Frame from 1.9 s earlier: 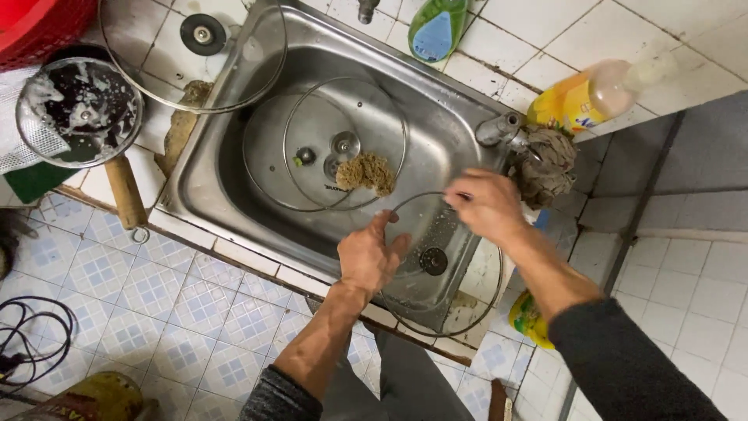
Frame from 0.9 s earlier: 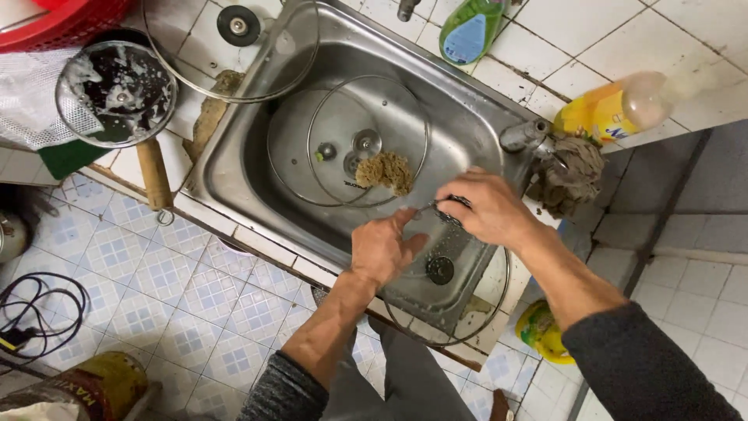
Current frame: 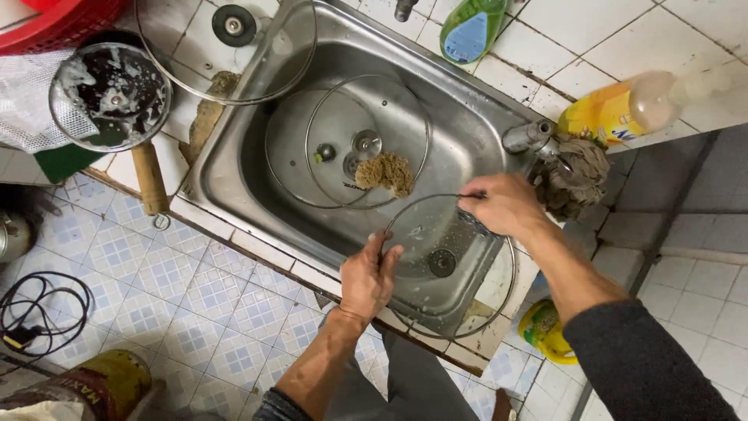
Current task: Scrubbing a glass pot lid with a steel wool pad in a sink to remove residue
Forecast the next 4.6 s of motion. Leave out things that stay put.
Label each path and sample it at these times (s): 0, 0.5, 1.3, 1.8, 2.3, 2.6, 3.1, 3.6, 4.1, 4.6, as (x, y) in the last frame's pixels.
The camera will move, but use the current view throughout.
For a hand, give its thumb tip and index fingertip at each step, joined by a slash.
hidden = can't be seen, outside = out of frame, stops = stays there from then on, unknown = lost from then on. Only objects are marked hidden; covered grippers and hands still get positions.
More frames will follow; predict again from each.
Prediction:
glass lid with black knob: (448, 265) (446, 265) (455, 257) (460, 256) (460, 253) (460, 250) (455, 244) (378, 217) (380, 203) (292, 69)
steel wool pad: (476, 212) (467, 204) (460, 202) (437, 269) (461, 243) (477, 226) (507, 194) (479, 177) (436, 164) (436, 164)
left hand: (401, 249)/(392, 236) (401, 247)/(393, 236) (400, 246)/(398, 242) (398, 247)/(396, 249) (399, 247)/(397, 248) (402, 247)/(399, 249) (407, 242)/(400, 241) (310, 237)/(316, 231) (329, 240)/(319, 236) (231, 262)/(246, 259)
right hand: (460, 206)/(461, 202) (454, 204)/(451, 195) (445, 196)/(449, 193) (420, 275)/(417, 271) (426, 253)/(429, 255) (419, 265)/(421, 266) (497, 174)/(505, 167) (474, 163)/(488, 158) (436, 222)/(429, 211) (336, 107)/(330, 100)

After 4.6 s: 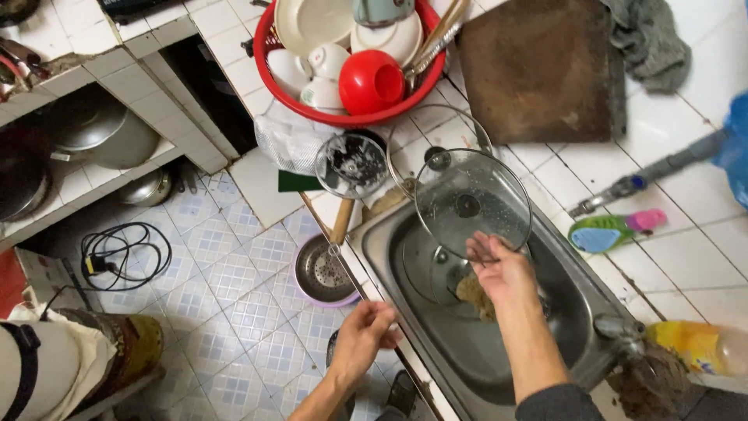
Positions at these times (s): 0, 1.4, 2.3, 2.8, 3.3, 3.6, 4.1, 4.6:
glass lid with black knob: (472, 206) (446, 146) (451, 158) (451, 168) (478, 216) (497, 297) (547, 375) (538, 378)
large glass lid with black knob: (438, 154) (438, 154) (437, 161) (438, 169) (463, 214) (480, 292) (524, 367) (519, 371)
glass lid with steel knob: (482, 271) (482, 271) (482, 271) (482, 271) (482, 271) (477, 269) (469, 266) (456, 256)
glass lid with small green-marked knob: (444, 255) (444, 255) (444, 255) (444, 255) (446, 255) (447, 254) (448, 254) (438, 241)
brown fibrous sponge: (475, 294) (475, 294) (475, 294) (475, 294) (475, 294) (475, 294) (475, 294) (448, 293)
left hand: (391, 309)/(392, 312) (331, 316)/(334, 322) (371, 321)/(370, 317) (435, 295)/(413, 265) (425, 283)/(429, 285) (427, 280)/(432, 281) (432, 260)/(429, 258) (423, 245)/(425, 246)
right hand: (491, 242)/(486, 235) (447, 168)/(490, 181) (453, 202)/(456, 195) (458, 204)/(453, 200) (484, 260)/(482, 248) (510, 353)/(513, 329) outside/(568, 412) outside/(557, 420)

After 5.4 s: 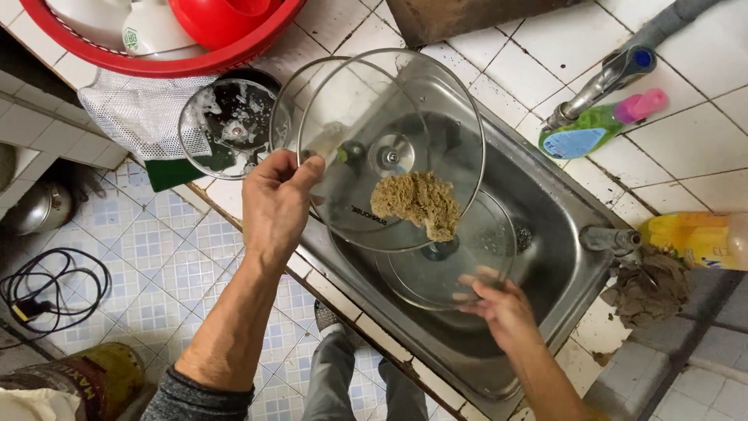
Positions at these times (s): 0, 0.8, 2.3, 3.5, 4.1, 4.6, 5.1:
glass lid with black knob: (450, 248) (424, 228) hidden hidden hidden hidden hidden
large glass lid with black knob: (437, 248) (415, 233) hidden hidden hidden hidden hidden
glass lid with steel knob: (392, 152) (416, 200) (441, 196) (479, 269) (483, 258) (479, 291) (520, 323)
glass lid with small green-marked knob: (349, 145) (387, 193) (418, 194) stops
brown fibrous sponge: (417, 201) (433, 244) (443, 235) (529, 211) (522, 183) (481, 209) (425, 261)
left hand: (319, 161)/(311, 184) (361, 203)/(356, 216) (407, 211)/(406, 197) (395, 271)/(399, 242) (404, 285)/(407, 254) (408, 300)/(405, 262) (419, 290)/(437, 296)
right hand: (474, 285)/(473, 268) (470, 261)/(474, 262) (443, 247)/(456, 231) (529, 230)/(544, 213) (525, 205)/(531, 159) (480, 235)/(512, 171) (432, 302)/(416, 275)

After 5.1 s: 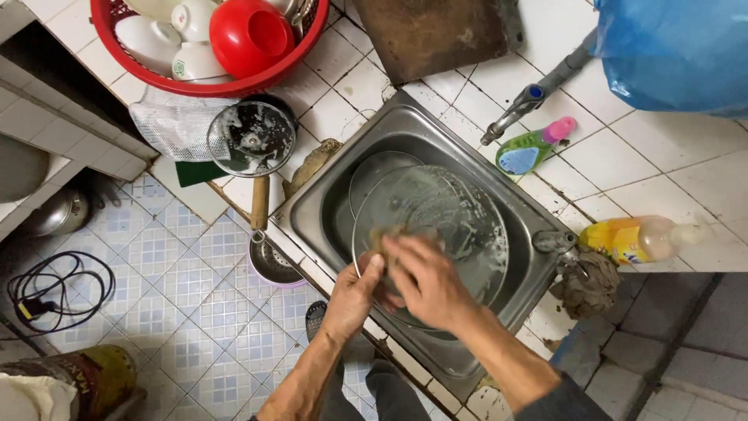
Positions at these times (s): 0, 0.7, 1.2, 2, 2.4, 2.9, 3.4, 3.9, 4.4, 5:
glass lid with steel knob: (430, 246) (412, 241) (410, 219) (432, 249) (424, 229) (451, 265) (439, 275) (457, 286) (454, 261) (449, 252)
brown fibrous sponge: (392, 242) (452, 233) (432, 241) (489, 199) (502, 206) (502, 222) (519, 242) (473, 239) (524, 234) (532, 245)
left hand: (381, 254)/(396, 263) (369, 262)/(382, 251) (378, 252)/(382, 235) (390, 271)/(398, 254) (376, 225)/(383, 213) (432, 251)/(441, 233) (414, 254)/(422, 242) (459, 258)/(456, 268) (423, 247)/(423, 248) (414, 224)/(419, 239)
right hand: (392, 267)/(380, 245) (460, 241)/(446, 225) (430, 268)/(422, 250) (484, 223)/(490, 193) (487, 227)/(484, 212) (522, 245)/(495, 237) (503, 263)/(506, 267) (510, 258)/(485, 236) (512, 247)/(511, 247) (515, 254)/(510, 242)

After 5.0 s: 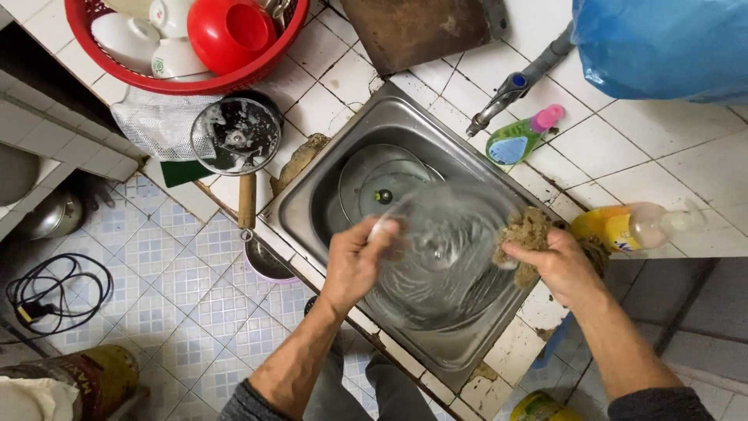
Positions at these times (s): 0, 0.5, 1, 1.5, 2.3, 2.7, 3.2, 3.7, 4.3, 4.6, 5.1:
glass lid with steel knob: (437, 251) (456, 266) (445, 255) (458, 276) (462, 267) (456, 262) (445, 264) (448, 272) (452, 267) (454, 265) (460, 287)
brown fibrous sponge: (525, 240) (466, 239) (524, 266) (514, 220) (441, 251) (459, 232) (438, 245) (424, 286) (510, 266) (527, 255) hidden
left hand: (401, 224)/(407, 239) (447, 255)/(450, 253) (384, 234)/(396, 240) (438, 244)/(446, 243) (401, 244)/(413, 238) (396, 242)/(409, 241) (386, 242)/(397, 239) (389, 239)/(397, 246) (404, 262)/(408, 245) (392, 255)/(413, 249) (438, 285)/(449, 270)
right hand: (508, 249)/(503, 237) (509, 238)/(468, 219) (507, 269)/(504, 263) (521, 240)/(508, 228) (452, 268)/(446, 245) (460, 249)/(467, 223) (439, 273)/(438, 254) (424, 312)/(423, 296) (516, 271)/(515, 253) (530, 229)/(534, 223) (472, 201)/(475, 178)

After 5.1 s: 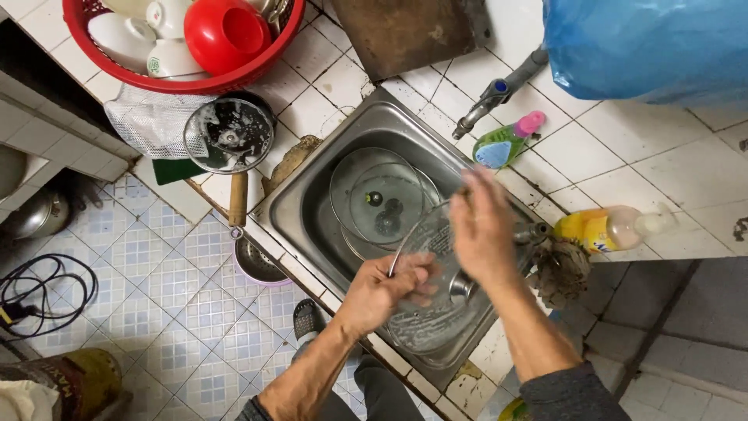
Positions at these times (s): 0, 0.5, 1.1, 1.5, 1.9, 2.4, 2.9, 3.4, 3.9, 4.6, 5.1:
glass lid with steel knob: (444, 278) (434, 270) (449, 286) (445, 292) (442, 280) (453, 276) (442, 282) (447, 294) (427, 239) stops
brown fibrous sponge: hidden hidden hidden hidden hidden hidden hidden (470, 217) (465, 228) (449, 248) (450, 264)
left hand: (423, 276)/(433, 263) (401, 286)/(407, 282) (436, 292)/(448, 270) (435, 280)/(446, 264) (419, 271)/(428, 252) (429, 268)/(436, 270) (410, 274)/(426, 263) (425, 260)/(442, 265) (411, 253)/(417, 255) (426, 275)/(432, 280) (420, 266)/(429, 276)
right hand: (455, 196)/(458, 175) (379, 243)/(373, 235) (438, 202)/(448, 212) (439, 211)/(443, 214) (444, 193)/(447, 199) (401, 233)/(420, 232) (454, 194)/(461, 213) (442, 211)/(460, 197) (465, 215)/(479, 210) (457, 244)/(435, 247) (443, 278)/(453, 247)

